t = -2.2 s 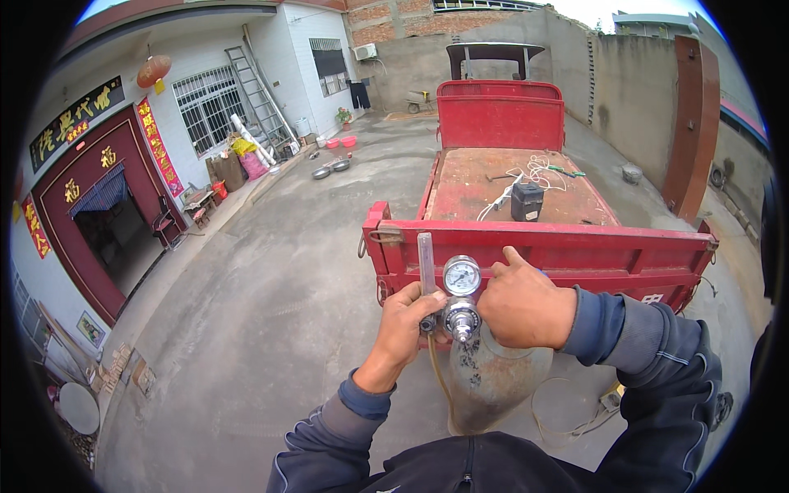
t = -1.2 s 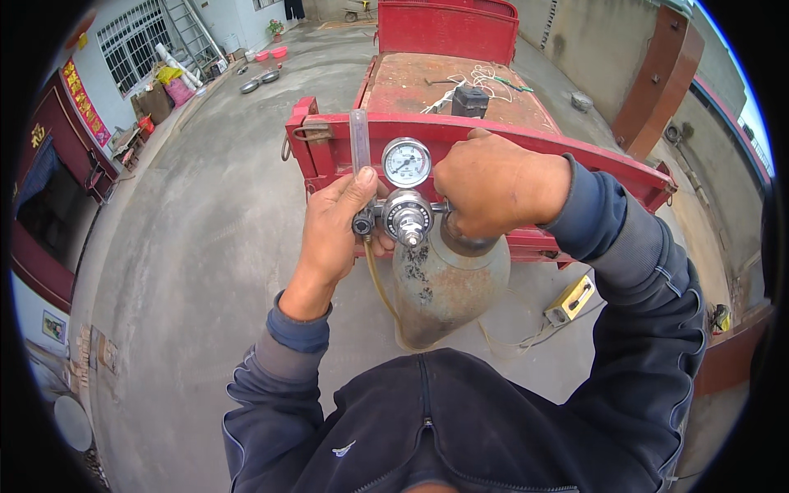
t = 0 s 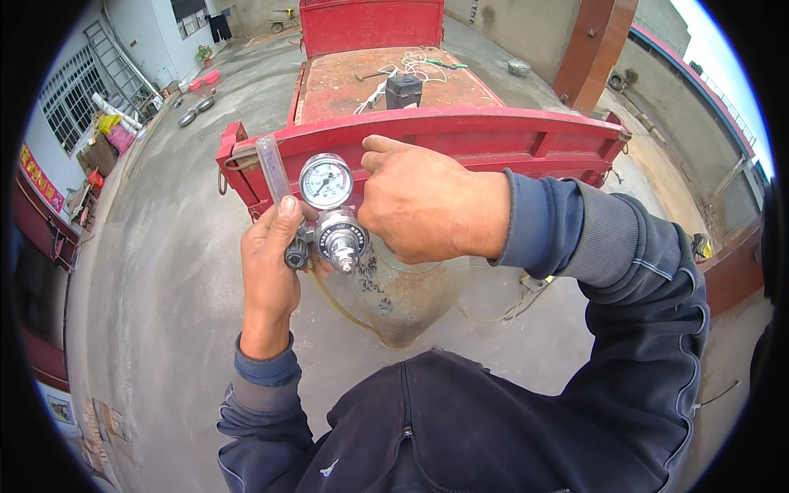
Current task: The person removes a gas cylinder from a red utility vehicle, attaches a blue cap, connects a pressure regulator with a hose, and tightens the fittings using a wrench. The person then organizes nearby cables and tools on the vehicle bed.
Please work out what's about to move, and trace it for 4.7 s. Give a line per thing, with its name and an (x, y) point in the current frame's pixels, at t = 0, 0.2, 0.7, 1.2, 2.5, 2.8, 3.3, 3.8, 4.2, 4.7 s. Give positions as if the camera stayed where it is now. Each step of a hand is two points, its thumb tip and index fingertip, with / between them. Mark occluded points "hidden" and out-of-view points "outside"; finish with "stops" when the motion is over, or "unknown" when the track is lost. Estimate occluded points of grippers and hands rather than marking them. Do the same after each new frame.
left hand: (287, 195)/(317, 216) (289, 193)/(319, 215) (238, 239)/(269, 226) (420, 403)/(414, 399) (342, 469)/(337, 464) (289, 437)/(296, 436) (191, 360)/(189, 358) (184, 264)/(187, 265) (195, 185)/(198, 187) (237, 203)/(244, 203)
right hand: (399, 232)/(394, 221) (401, 235)/(400, 227) (450, 269)/(453, 227) (495, 358)/(491, 363) (422, 406)/(425, 400) (382, 403)/(387, 398) (228, 311)/(230, 287) (195, 216)/(199, 219) (220, 174)/(226, 176) (241, 237)/(248, 243)

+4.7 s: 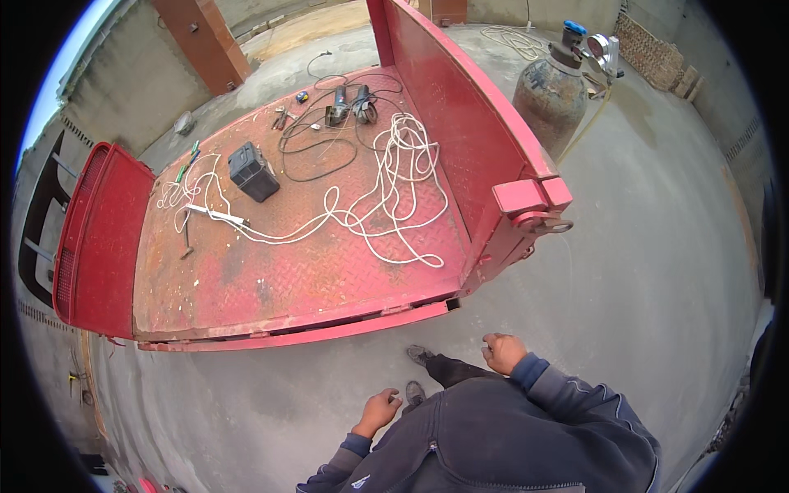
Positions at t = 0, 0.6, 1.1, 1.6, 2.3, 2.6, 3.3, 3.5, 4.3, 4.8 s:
left hand: (401, 399)/(395, 391) (600, 311)/(592, 311) (735, 213)/(722, 214) (691, 106)/(688, 108) (601, 34)/(601, 36) (561, 6)/(562, 9) outside outside (461, 24)/(460, 25) (521, 27)/(519, 29)
right hand: (482, 350)/(484, 342) (647, 293)/(653, 285) (725, 153)/(731, 154) (699, 62)/(696, 63) outside outside (425, 26)/(422, 26) (419, 30)/(416, 31) (401, 57)/(398, 60) (451, 52)/(448, 57)

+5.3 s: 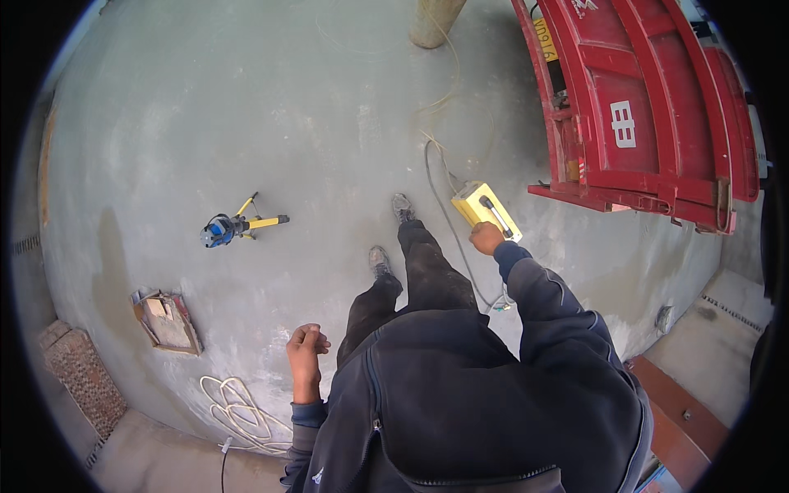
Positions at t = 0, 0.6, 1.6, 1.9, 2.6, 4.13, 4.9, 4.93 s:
black power cable with green-taped plug: (446, 217) (446, 217) (383, 197) (348, 175) (340, 131) (397, 202) (375, 210) (364, 226)
left hand: (315, 328)/(320, 329) (357, 240)/(358, 245) (414, 179)/(412, 177) (393, 133)/(401, 143) (366, 104)/(364, 108) (419, 175)/(425, 174) (364, 186)/(364, 185) (361, 188)/(362, 186)
right hand: (471, 239)/(473, 238) (429, 191)/(432, 189) (423, 146)/(419, 154) (406, 169)/(401, 176) (441, 167)/(446, 165) (441, 143)/(434, 140) (466, 149)/(449, 148) (471, 151)/(456, 147)

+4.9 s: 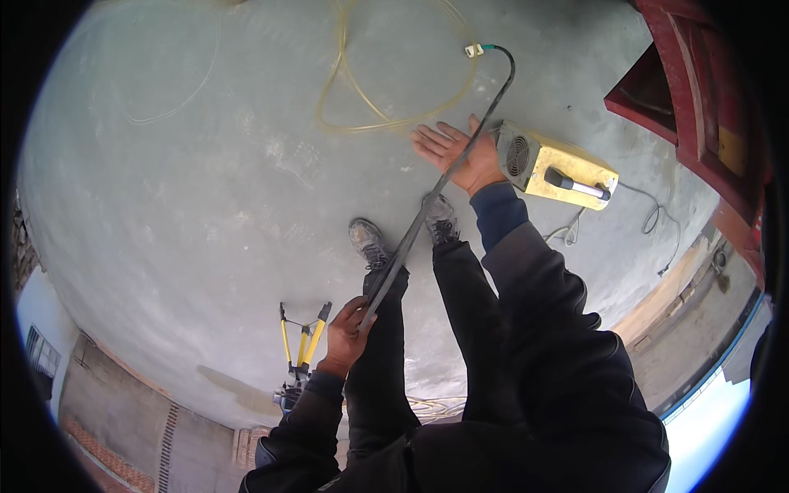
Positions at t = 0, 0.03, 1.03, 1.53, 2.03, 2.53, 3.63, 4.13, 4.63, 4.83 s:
black power cable with green-taped plug: (407, 240) (409, 273) (355, 240) (277, 260) (304, 188) (286, 371) outside (261, 346) (250, 280) (250, 280)
left hand: (374, 314)/(372, 307) (373, 315)/(371, 307) (332, 262)/(335, 257) (361, 221)/(362, 207) (396, 188)/(382, 156) (339, 367)/(328, 332) unknown
right hand: (475, 113)/(443, 123) (487, 110)/(455, 112) (404, 215)/(408, 200) (404, 151)/(408, 150) (483, 130)/(475, 129) unknown

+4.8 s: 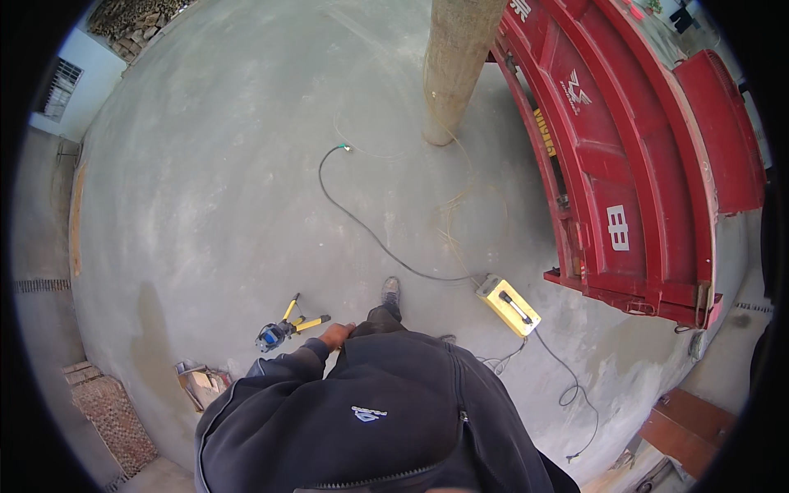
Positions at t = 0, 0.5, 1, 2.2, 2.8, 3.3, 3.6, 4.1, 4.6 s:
silver adjustable wrench: hidden hidden (670, 211) (670, 211) (670, 211) (670, 211) (670, 209) (688, 199) (670, 309)
red and black pliers: hidden hidden (675, 205) (675, 205) (671, 193) (661, 163) stops
red and black screwdriver: hidden hidden hidden (696, 236) (679, 193) (664, 177) (662, 170) stops
left hand: (358, 327)/(353, 330) (383, 344)/(372, 344) (486, 323)/(483, 313) (638, 313)/(636, 304) (659, 205)/(663, 202) (653, 169)/(657, 163) (656, 209)/(659, 207) (676, 198)/(675, 197) (659, 298)/(656, 298)
right hand: (493, 388)/(486, 395) (499, 423)/(490, 426) (451, 436)/(447, 437) (563, 442)/(561, 441) (611, 407)/(607, 409) (655, 365)/(652, 367) (651, 364)/(647, 366) (651, 360)/(647, 362) (662, 340)/(658, 341)

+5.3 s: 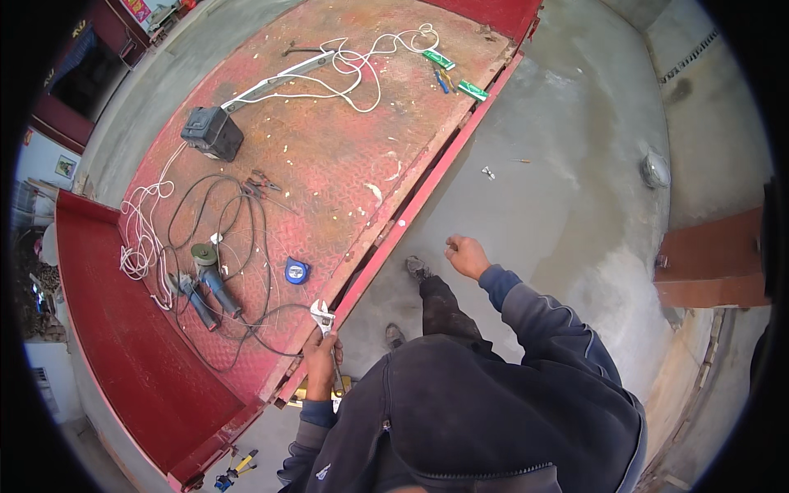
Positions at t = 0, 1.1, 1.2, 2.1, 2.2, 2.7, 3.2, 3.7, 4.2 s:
silver adjustable wrench: (329, 339) (343, 291) (344, 295) (349, 309) (343, 322) (329, 390) (339, 359) (361, 331) (358, 314)
green and white packet: (472, 91) (434, 55) (431, 58) (342, 196) (326, 220) (301, 242) (290, 256) stops
green and white packet: (438, 59) (431, 57) (428, 59) (344, 203) (327, 226) (322, 263) (309, 259) stops
blue and yellow pliers: (443, 80) (443, 80) (443, 80) (443, 80) (443, 80) (443, 80) (443, 80) (443, 79) (349, 196)
left hand: (333, 333)/(336, 334) (354, 305)/(352, 310) (356, 311)/(355, 317) (363, 320)/(354, 323) (358, 331)/(350, 333) (347, 392)/(347, 393) (358, 371)/(359, 374) (375, 339)/(368, 345) (376, 320)/(368, 327)
right hand: (446, 251)/(447, 242) (440, 63)/(441, 55) (435, 65)/(436, 56) (362, 207)/(344, 184) (346, 226)/(327, 205) (308, 253)/(302, 224) (408, 146)/(415, 134) (448, 89)/(454, 79) (378, 215)/(368, 196)

